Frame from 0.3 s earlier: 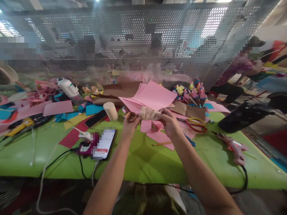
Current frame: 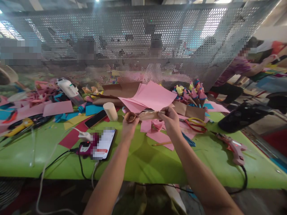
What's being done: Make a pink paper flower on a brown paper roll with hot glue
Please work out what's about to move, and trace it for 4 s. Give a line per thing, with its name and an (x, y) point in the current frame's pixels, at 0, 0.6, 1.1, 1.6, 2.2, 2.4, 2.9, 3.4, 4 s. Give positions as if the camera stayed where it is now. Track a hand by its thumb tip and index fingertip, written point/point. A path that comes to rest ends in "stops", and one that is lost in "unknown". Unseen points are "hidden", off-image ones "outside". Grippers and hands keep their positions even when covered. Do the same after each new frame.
brown paper roll: (131, 118) (142, 124) (142, 123) (140, 122) stops
crumpled beige paper: (148, 115) (149, 115) (144, 120) (140, 122) (139, 122) (139, 122) (139, 122) hidden hidden
left hand: (139, 117)/(135, 118) (150, 125)/(148, 124) (148, 125)/(146, 124) (146, 125)/(144, 122) unknown
right hand: (158, 113)/(162, 113) (149, 117)/(152, 115) (147, 123)/(148, 121) (139, 129)/(136, 129) (139, 130)/(136, 123) (139, 132)/(137, 127) (141, 129)/(139, 128) (139, 131)/(138, 129) (138, 131)/(137, 128)

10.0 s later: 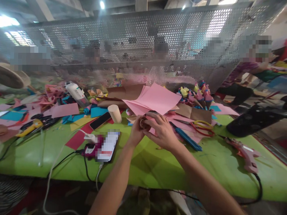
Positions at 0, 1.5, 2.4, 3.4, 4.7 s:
brown paper roll: (143, 123) (149, 120) (140, 118) (154, 128) (153, 129)
crumpled beige paper: hidden (149, 119) (141, 116) hidden hidden
left hand: (152, 126)/(146, 121) (155, 126)/(153, 119) (151, 120)/(146, 120) (164, 135)/(161, 125) (157, 123)/(159, 126)
right hand: (145, 130)/(142, 122) (172, 135)/(169, 132) (172, 126)/(169, 123) (158, 121)/(161, 123) (155, 129)/(155, 130)

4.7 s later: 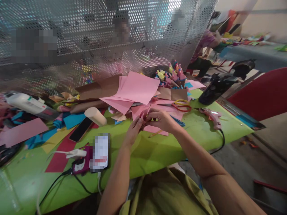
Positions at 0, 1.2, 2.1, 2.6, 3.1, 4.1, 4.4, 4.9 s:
brown paper roll: (142, 124) (141, 123) (141, 128) (140, 131) (140, 134) (141, 133) stops
pink paper flower: (145, 115) (147, 116) (148, 122) (148, 125) (149, 128) stops
left hand: (144, 117)/(146, 118) (145, 119)/(144, 119) (143, 119)/(146, 124) (144, 123)/(148, 125) (146, 126)/(148, 130) unknown
right hand: (144, 122)/(144, 124) (145, 124)/(149, 126) (149, 130)/(147, 131) (150, 132)/(147, 133) (149, 136)/(148, 136) (152, 133)/(151, 134) (149, 134)/(147, 133) (150, 135)/(146, 136)

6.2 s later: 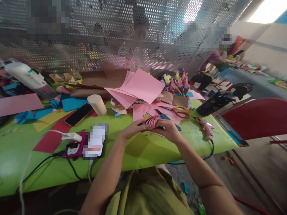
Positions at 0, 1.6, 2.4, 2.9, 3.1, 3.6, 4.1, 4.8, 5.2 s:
brown paper roll: (143, 127) hidden (142, 118) (137, 114) (138, 114) (141, 115) (144, 117) (145, 119) (146, 119)
crumpled beige paper: hidden hidden (142, 117) (137, 113) (138, 113) (141, 114) (144, 116) (146, 117) (147, 118)
pink paper flower: (152, 123) (150, 124) (163, 110) (154, 115) (154, 115) (154, 115) (154, 115) hidden hidden
pink hot glue gun: (207, 127) (207, 127) (207, 127) (207, 127) (207, 127) (207, 126) (219, 121) (175, 118) (172, 118)
right hand: (150, 131)/(148, 130) (150, 132)/(150, 131) (161, 116)/(161, 118) (160, 120)/(158, 118) (180, 120)/(177, 120) (202, 128)/(205, 130) (209, 129)/(209, 124) (170, 124)/(170, 129) (166, 123)/(167, 127)

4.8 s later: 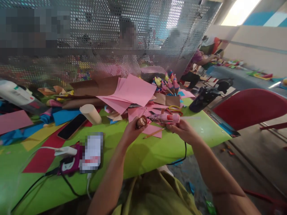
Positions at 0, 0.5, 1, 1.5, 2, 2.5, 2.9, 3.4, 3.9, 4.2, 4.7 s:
pink hot glue gun: (168, 119) (165, 119) (165, 120) (164, 120) (164, 120) (163, 120) (163, 120) (163, 123) (164, 122) (164, 122) (166, 124)
left hand: (147, 125)/(144, 122) (147, 126)/(145, 123) (146, 126)/(144, 124) (146, 126)/(143, 124) (145, 126)/(142, 125) (143, 126)/(140, 126) (143, 126)/(140, 125) (141, 127)/(141, 123) stops
right hand: (165, 125)/(166, 130) (161, 124)/(163, 128) (161, 124)/(163, 128) (160, 124)/(164, 128) (160, 124)/(164, 129) (160, 124)/(163, 127) (160, 124)/(161, 125) (160, 127)/(164, 130) (161, 127)/(165, 131) (161, 126)/(163, 128) (161, 130)/(164, 132)

